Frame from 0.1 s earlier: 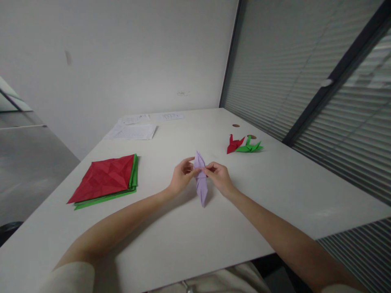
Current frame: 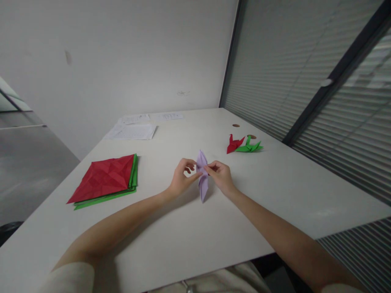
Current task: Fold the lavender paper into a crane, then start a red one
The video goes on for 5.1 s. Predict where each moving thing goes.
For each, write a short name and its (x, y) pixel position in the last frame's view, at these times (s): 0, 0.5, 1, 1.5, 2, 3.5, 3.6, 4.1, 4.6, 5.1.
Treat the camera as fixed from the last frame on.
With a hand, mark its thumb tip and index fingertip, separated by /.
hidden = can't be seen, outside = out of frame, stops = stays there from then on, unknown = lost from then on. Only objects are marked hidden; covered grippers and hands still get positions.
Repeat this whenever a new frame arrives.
lavender origami paper: (203, 174) (199, 169) (201, 166) (201, 159) (200, 160) (200, 163) (201, 162) stops
left hand: (203, 173)/(199, 166) (196, 164)/(189, 155) (198, 172)/(198, 167) (200, 171)/(199, 171) (199, 167)/(194, 168) (201, 170)/(197, 168) (204, 174)/(200, 171) (202, 173)/(198, 173) (200, 170)/(195, 168) (200, 169)/(198, 168)
right hand: (203, 167)/(207, 170) (206, 169)/(198, 166) (205, 170)/(202, 167) (203, 168)/(206, 167) (202, 168)/(207, 169) (200, 170)/(205, 173) (201, 169)/(205, 172) (200, 171)/(205, 174) (202, 167)/(205, 170) (203, 167)/(203, 171)

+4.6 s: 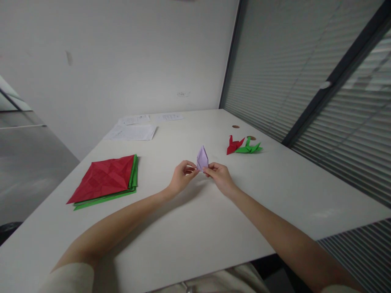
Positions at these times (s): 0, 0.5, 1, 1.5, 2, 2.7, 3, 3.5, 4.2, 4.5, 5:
lavender origami paper: (203, 160) (200, 160) (200, 160) (200, 160) (200, 161) (198, 165) (199, 167) (198, 170) (202, 169) (201, 170) (203, 166)
left hand: (200, 171)/(195, 169) (200, 170)/(198, 169) (202, 173)/(201, 170) (200, 171)/(198, 170) (198, 168)/(195, 166) (200, 171)/(196, 173) (201, 172)/(196, 175) (198, 166)/(192, 165) (205, 176)/(201, 180) (204, 177)/(198, 181) (203, 174)/(202, 175)

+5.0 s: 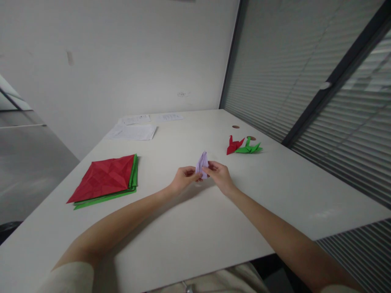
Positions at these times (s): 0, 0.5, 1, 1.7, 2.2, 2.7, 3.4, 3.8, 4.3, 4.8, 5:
left hand: (203, 174)/(202, 175) (202, 173)/(201, 172) (199, 170)/(193, 161) (199, 171)/(199, 168) (197, 167)/(199, 168) (200, 172)/(194, 172) (202, 173)/(196, 166) (201, 172)/(196, 166) (201, 172)/(195, 166) (199, 170)/(191, 157) (200, 170)/(194, 158)

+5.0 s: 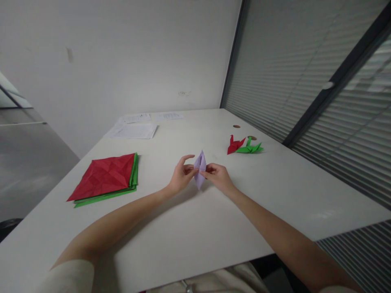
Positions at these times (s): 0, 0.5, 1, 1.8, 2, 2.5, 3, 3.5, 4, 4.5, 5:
lavender origami paper: (200, 169) (201, 169) (202, 169) (200, 161) (198, 161) (198, 164) (200, 166) (201, 168) (200, 170) stops
left hand: (200, 170)/(194, 158) (201, 172)/(198, 160) (202, 173)/(200, 166) (203, 173)/(201, 167) (201, 169)/(195, 164) (199, 169)/(195, 155) (201, 170)/(198, 160) (201, 171)/(200, 167) (201, 173)/(200, 169) (202, 172)/(199, 168) (200, 169)/(197, 171)
right hand: (199, 173)/(204, 172) (200, 173)/(205, 173) (200, 172)/(205, 174) (203, 168)/(202, 167) (202, 170)/(198, 166) (203, 169)/(204, 162) (204, 169)/(204, 163) (203, 169)/(204, 165) (203, 173)/(203, 170) (202, 171)/(205, 168) (204, 172)/(202, 172)

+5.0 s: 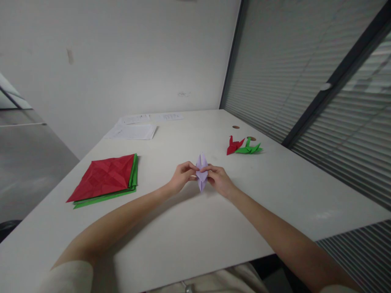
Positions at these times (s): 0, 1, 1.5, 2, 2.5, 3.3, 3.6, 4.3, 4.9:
left hand: (200, 170)/(197, 172) (201, 173)/(197, 158) (201, 170)/(200, 172) (202, 171)/(199, 174) (202, 172)/(197, 175) (202, 172)/(197, 177) (203, 174)/(196, 179) (201, 171)/(199, 181) (205, 177)/(201, 185)

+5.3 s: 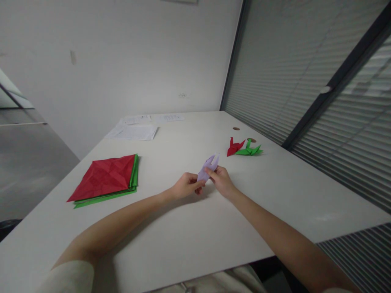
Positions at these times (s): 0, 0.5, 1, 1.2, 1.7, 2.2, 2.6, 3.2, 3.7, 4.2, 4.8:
lavender origami paper: (207, 171) (208, 173) (202, 174) (202, 174) (202, 174) (202, 173) (198, 176) (197, 182) (195, 187) (190, 190) (193, 188)
left hand: (207, 183)/(203, 189) (206, 184)/(203, 190) (202, 173)/(201, 176) (201, 172)/(198, 177) (202, 172)/(199, 176) (201, 172)/(195, 179) (200, 171)/(197, 178) (201, 172)/(200, 174) (201, 177)/(201, 178) (202, 179)/(200, 182) (203, 178)/(201, 179)
right hand: (205, 169)/(205, 172) (204, 170)/(206, 174) (200, 174)/(200, 175) (199, 174)/(200, 176) (200, 172)/(206, 184) (201, 174)/(206, 185) (204, 170)/(206, 182) (206, 167)/(205, 174) (203, 173)/(202, 168) (203, 178)/(204, 175) (203, 174)/(202, 174)

